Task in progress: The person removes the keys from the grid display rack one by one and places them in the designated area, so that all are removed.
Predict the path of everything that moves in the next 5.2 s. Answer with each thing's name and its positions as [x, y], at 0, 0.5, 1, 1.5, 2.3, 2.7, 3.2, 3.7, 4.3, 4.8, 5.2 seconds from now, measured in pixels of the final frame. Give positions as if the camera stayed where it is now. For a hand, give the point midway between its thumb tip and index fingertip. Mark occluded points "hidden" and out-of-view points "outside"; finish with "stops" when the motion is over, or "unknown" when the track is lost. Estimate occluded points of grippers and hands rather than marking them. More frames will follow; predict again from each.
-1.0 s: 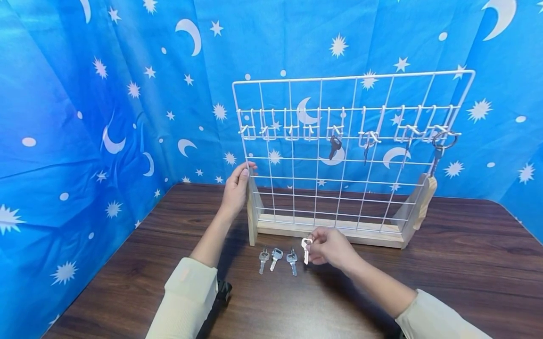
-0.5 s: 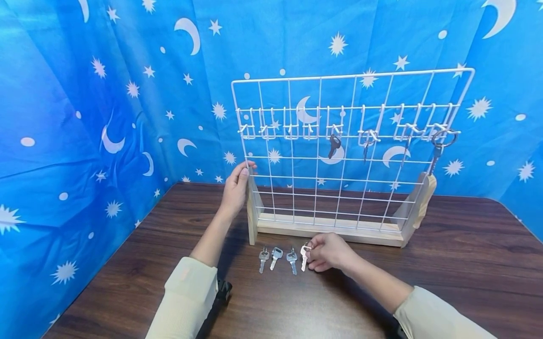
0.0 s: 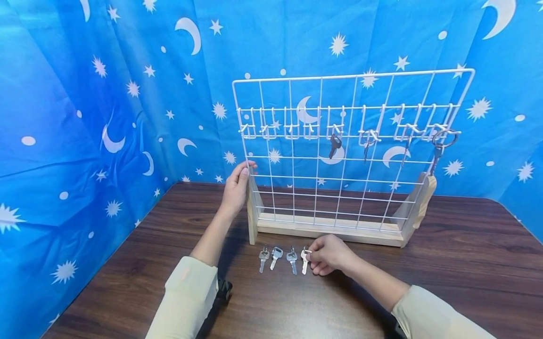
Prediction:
silver key with ring: [335, 145] [335, 145] [335, 145] [335, 145] [335, 145] [335, 144] [336, 147] [339, 148] [344, 147] [348, 157] [342, 184]
right hand: [311, 257] [311, 256] [311, 255] [314, 234] [340, 158] [336, 145] [337, 142] [339, 145] [345, 143] [348, 157] [344, 180]

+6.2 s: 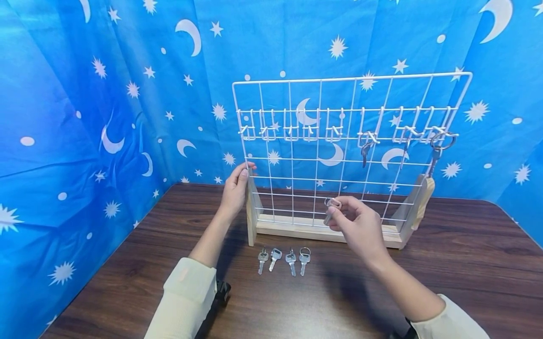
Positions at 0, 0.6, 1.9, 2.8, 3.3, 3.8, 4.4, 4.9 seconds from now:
silver key with ring: [331, 210] [328, 219] [322, 248] [319, 260] stops
right hand: [333, 206] [329, 214] [322, 246] [322, 259] stops

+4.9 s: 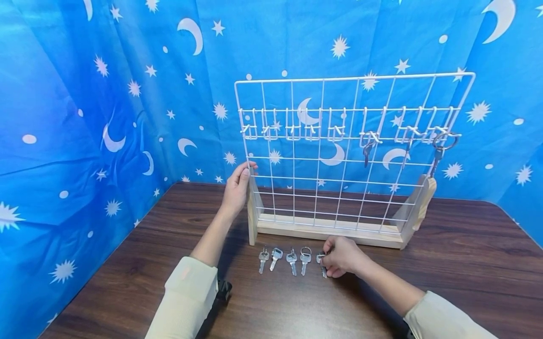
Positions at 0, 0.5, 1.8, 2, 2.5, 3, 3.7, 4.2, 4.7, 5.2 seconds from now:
silver key with ring: [367, 153] [367, 153] [367, 153] [368, 150] [373, 147] [376, 147] [382, 151] [383, 162] [374, 184] [368, 205]
right hand: [326, 259] [334, 236] [370, 149] [371, 148] [376, 146] [380, 146] [387, 151] [386, 161] [377, 181] [368, 201]

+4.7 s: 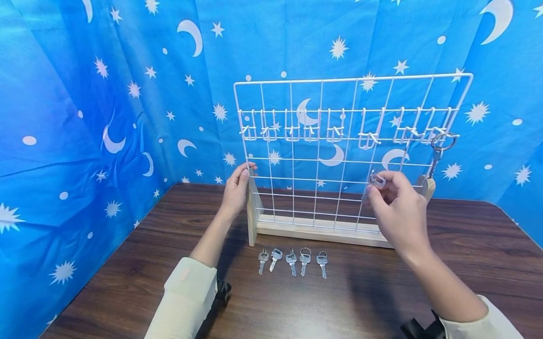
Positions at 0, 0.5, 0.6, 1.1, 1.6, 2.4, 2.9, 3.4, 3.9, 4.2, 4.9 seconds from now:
silver key with ring: [373, 185] [367, 205] [364, 208] [356, 221] [349, 232] [345, 241] [343, 249] [341, 256] [340, 259] stops
right hand: [376, 182] [366, 201] [364, 205] [356, 217] [349, 227] [344, 239] [343, 250] [342, 256] stops

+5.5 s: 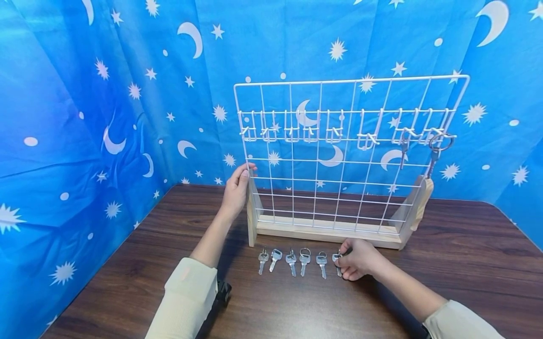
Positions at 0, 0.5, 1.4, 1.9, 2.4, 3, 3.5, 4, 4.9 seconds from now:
silver key with ring: [404, 153] [404, 153] [404, 153] [404, 153] [403, 148] [406, 147] [413, 148] [413, 157] [395, 187]
right hand: [341, 261] [347, 248] [392, 191] [406, 162] [401, 146] [406, 143] [413, 144] [413, 154] [396, 185]

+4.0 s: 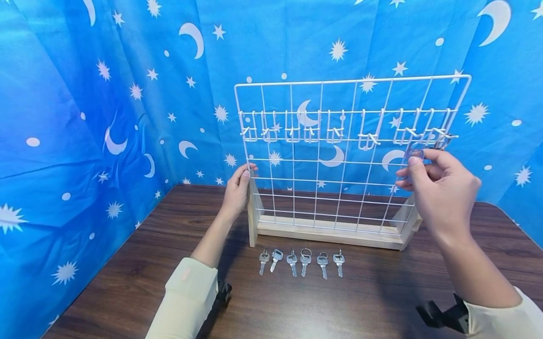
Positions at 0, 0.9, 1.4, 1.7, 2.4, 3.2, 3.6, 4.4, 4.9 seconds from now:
silver key with ring: [414, 157] [396, 187] [389, 199] [382, 209] [369, 227] [365, 239] [361, 245] [355, 261] [355, 264]
right hand: [414, 154] [397, 185] [390, 197] [383, 206] [372, 224] [366, 238] [362, 245] [358, 261] [358, 263]

